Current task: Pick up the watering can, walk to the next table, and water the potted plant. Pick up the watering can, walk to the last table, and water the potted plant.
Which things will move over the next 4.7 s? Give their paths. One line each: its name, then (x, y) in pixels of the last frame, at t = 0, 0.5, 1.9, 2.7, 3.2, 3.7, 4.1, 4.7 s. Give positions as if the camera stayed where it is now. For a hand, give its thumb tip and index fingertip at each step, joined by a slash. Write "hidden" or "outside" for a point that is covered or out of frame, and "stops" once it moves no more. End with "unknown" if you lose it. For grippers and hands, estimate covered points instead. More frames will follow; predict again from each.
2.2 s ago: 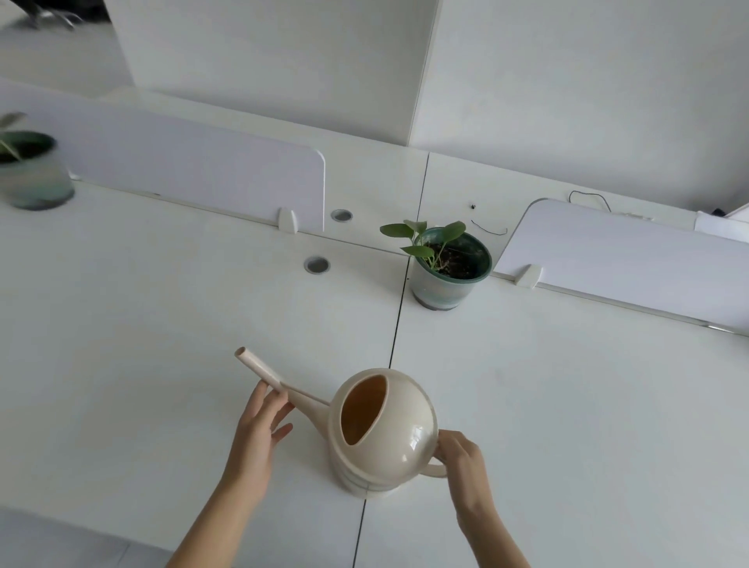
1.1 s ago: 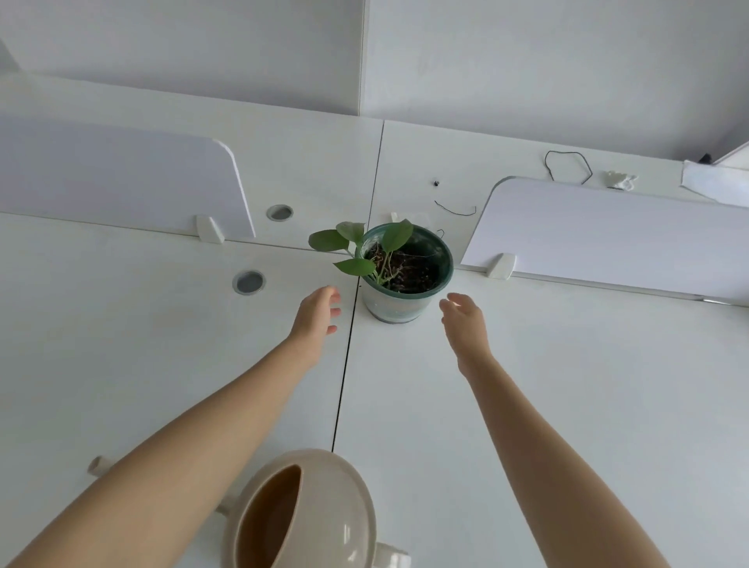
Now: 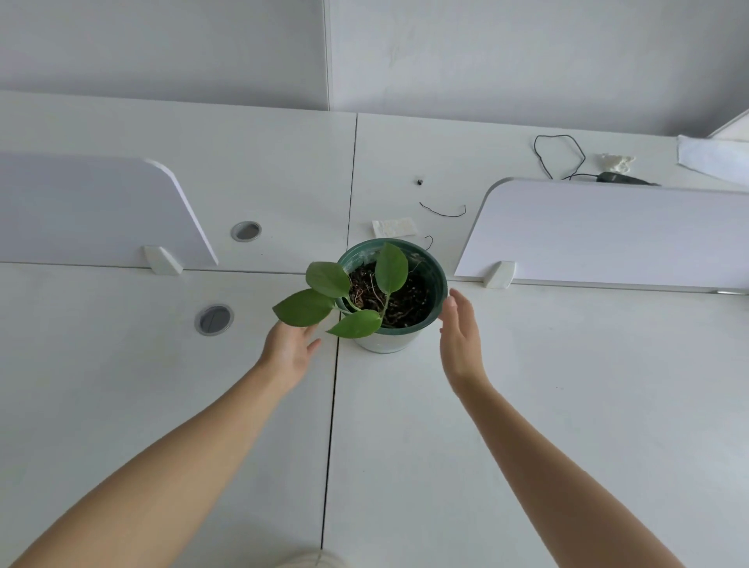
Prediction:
cream watering can: (311, 561) (311, 561) (346, 558) outside outside outside hidden hidden
left hand: (307, 304)/(315, 290) (332, 310)/(348, 302) outside outside unknown
right hand: (445, 294)/(439, 287) (448, 287)/(443, 273) outside outside unknown

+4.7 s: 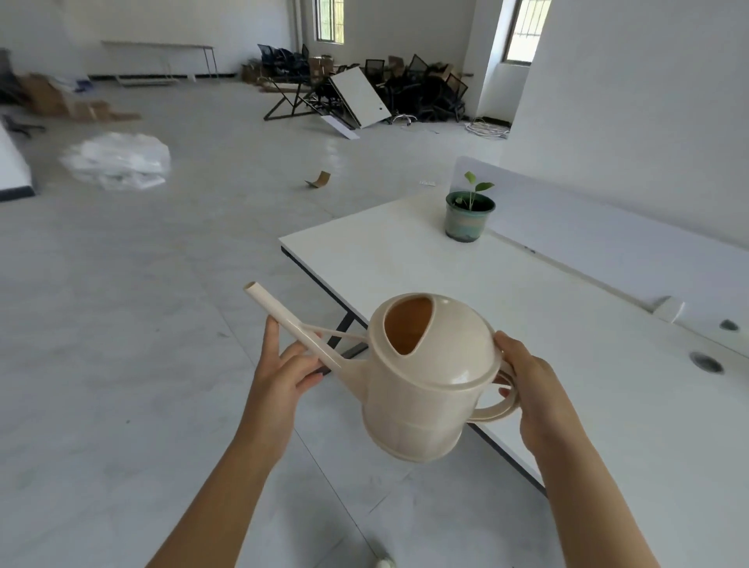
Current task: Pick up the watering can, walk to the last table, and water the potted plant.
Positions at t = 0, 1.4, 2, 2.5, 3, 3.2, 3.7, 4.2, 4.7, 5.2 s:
cream watering can: (426, 375) (452, 219) (459, 222) (470, 228) (482, 230) (477, 230) (465, 221) (457, 251) (429, 251) (410, 241)
left hand: (326, 341)/(282, 294) (429, 185)/(444, 184) (455, 185)/(459, 193) (467, 189)/(472, 208) (482, 194)/(484, 212) (477, 194)/(480, 214) (465, 190)/(471, 204) (452, 208)/(457, 218) (408, 211)/(415, 217) (380, 209)/(386, 216)
right hand: (497, 334)/(478, 360) (484, 218)/(470, 213) (464, 224)/(461, 226) (479, 218)/(474, 219) (487, 213)/(482, 220) (483, 213)/(478, 220) (466, 206)/(461, 204) (462, 256)/(455, 253) (434, 261)/(435, 261) (422, 244)/(420, 251)

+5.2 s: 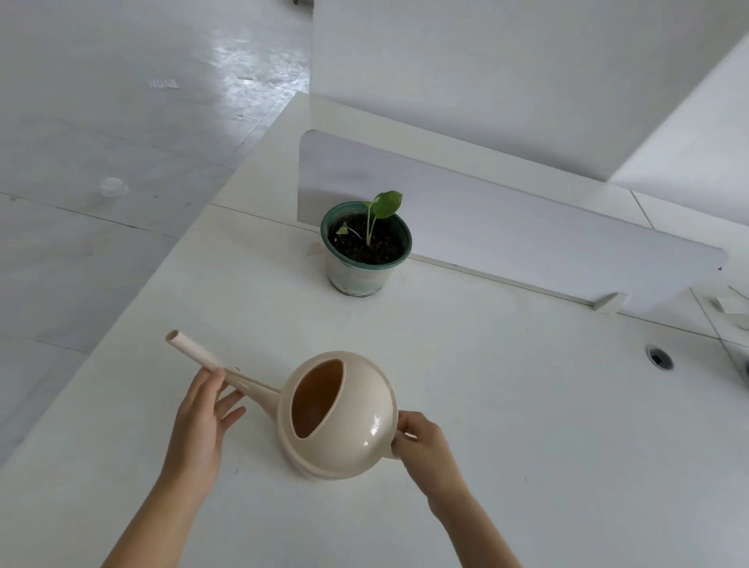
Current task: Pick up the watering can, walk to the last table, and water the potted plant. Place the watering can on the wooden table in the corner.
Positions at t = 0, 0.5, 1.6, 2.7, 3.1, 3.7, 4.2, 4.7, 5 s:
cream watering can: (336, 415) (334, 421) (334, 421) (332, 415) (332, 420) (332, 425) (324, 508) outside hidden
left hand: (218, 367)/(231, 354) (286, 268)/(287, 257) (334, 225)/(334, 223) (218, 364)/(217, 354) (222, 362)/(228, 360) (225, 380)/(232, 356) (206, 360)/(233, 354) outside unknown
right hand: (386, 441)/(376, 437) (405, 305)/(403, 291) (411, 240)/(421, 241) (377, 409)/(373, 435) (373, 413)/(395, 442) (378, 414)/(384, 444) outside/(382, 561) unknown

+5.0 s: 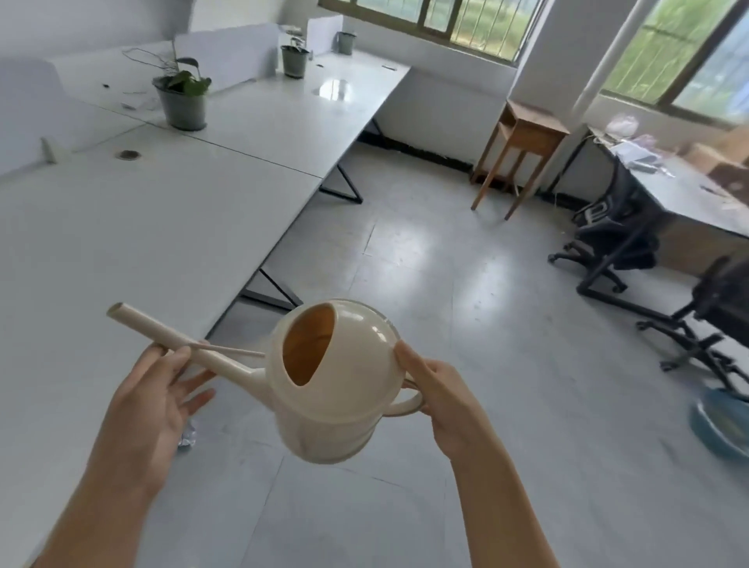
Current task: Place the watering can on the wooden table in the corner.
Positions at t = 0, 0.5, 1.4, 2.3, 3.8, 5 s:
cream watering can: (332, 379) (518, 368) (572, 224) (582, 157) (578, 120) (570, 102)
left hand: (184, 346)/(203, 340) (428, 300)/(440, 293) (529, 182)/(536, 181) (558, 124)/(558, 126) (558, 101)/(561, 101) (552, 90)/(555, 89)
right hand: (396, 338)/(376, 376) (601, 346)/(602, 381) (612, 215)/(609, 216) (607, 155)/(610, 151) (594, 120)/(599, 113) (582, 102)/(586, 96)

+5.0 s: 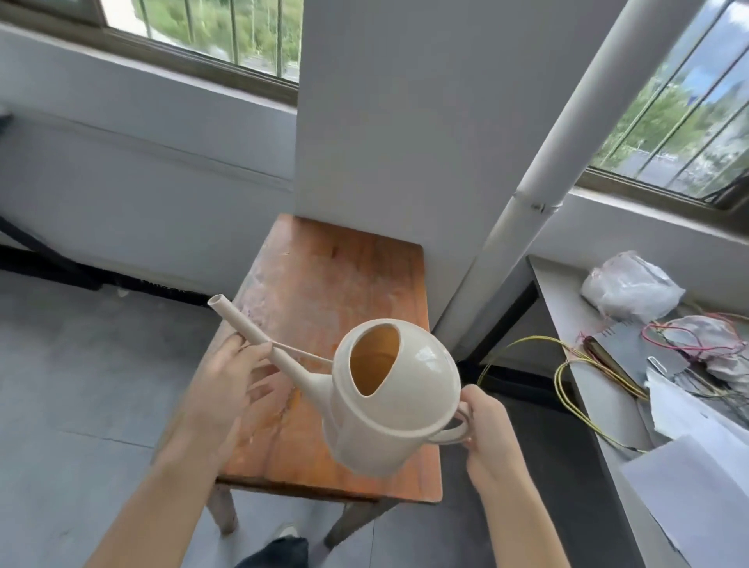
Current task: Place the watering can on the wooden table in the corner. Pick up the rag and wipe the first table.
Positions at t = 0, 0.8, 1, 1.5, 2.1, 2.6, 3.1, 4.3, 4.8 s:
cream watering can: (389, 396) (376, 241) (372, 233) (362, 230) (362, 233) (362, 233) (362, 233) hidden hidden
left hand: (266, 339)/(281, 333) (310, 211)/(313, 206) (310, 205)/(312, 201) (301, 208)/(305, 199) (295, 293)/(302, 289) (251, 544)/(269, 536) outside outside outside
right hand: (455, 398)/(466, 420) (413, 235)/(409, 237) (405, 228)/(398, 230) (398, 225)/(394, 225) (376, 295)/(377, 288) (354, 450)/(349, 433) outside outside outside

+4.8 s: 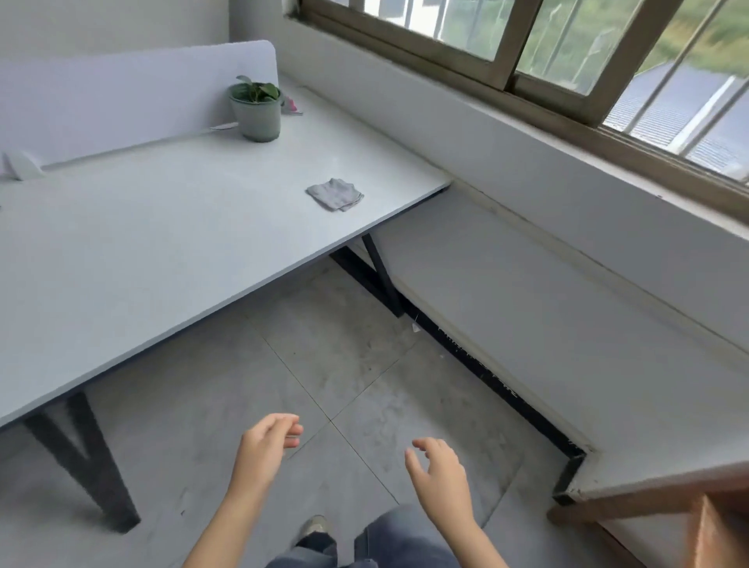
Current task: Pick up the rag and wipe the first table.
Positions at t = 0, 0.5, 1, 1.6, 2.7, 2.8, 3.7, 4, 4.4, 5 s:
gray rag: (335, 194) (335, 194) (335, 194) (341, 186) (253, 151) (239, 152) (313, 130) (275, 155) (314, 170) (301, 133)
left hand: (290, 419)/(303, 426) (363, 293)/(373, 294) (339, 244)/(347, 243) (313, 196)/(303, 202) (311, 197)/(292, 197) (311, 197)/(292, 198) (310, 196)/(291, 198) (310, 196)/(291, 198) (310, 195)/(292, 197) (305, 189)/(291, 197)
right hand: (408, 447)/(409, 439) (441, 292)/(437, 295) (397, 225)/(393, 224) (354, 199)/(344, 200) (257, 163)/(241, 158) (242, 163)/(227, 158) (301, 138)/(298, 134) (277, 157)/(261, 173) (320, 177)/(312, 186) (295, 139)/(286, 138)

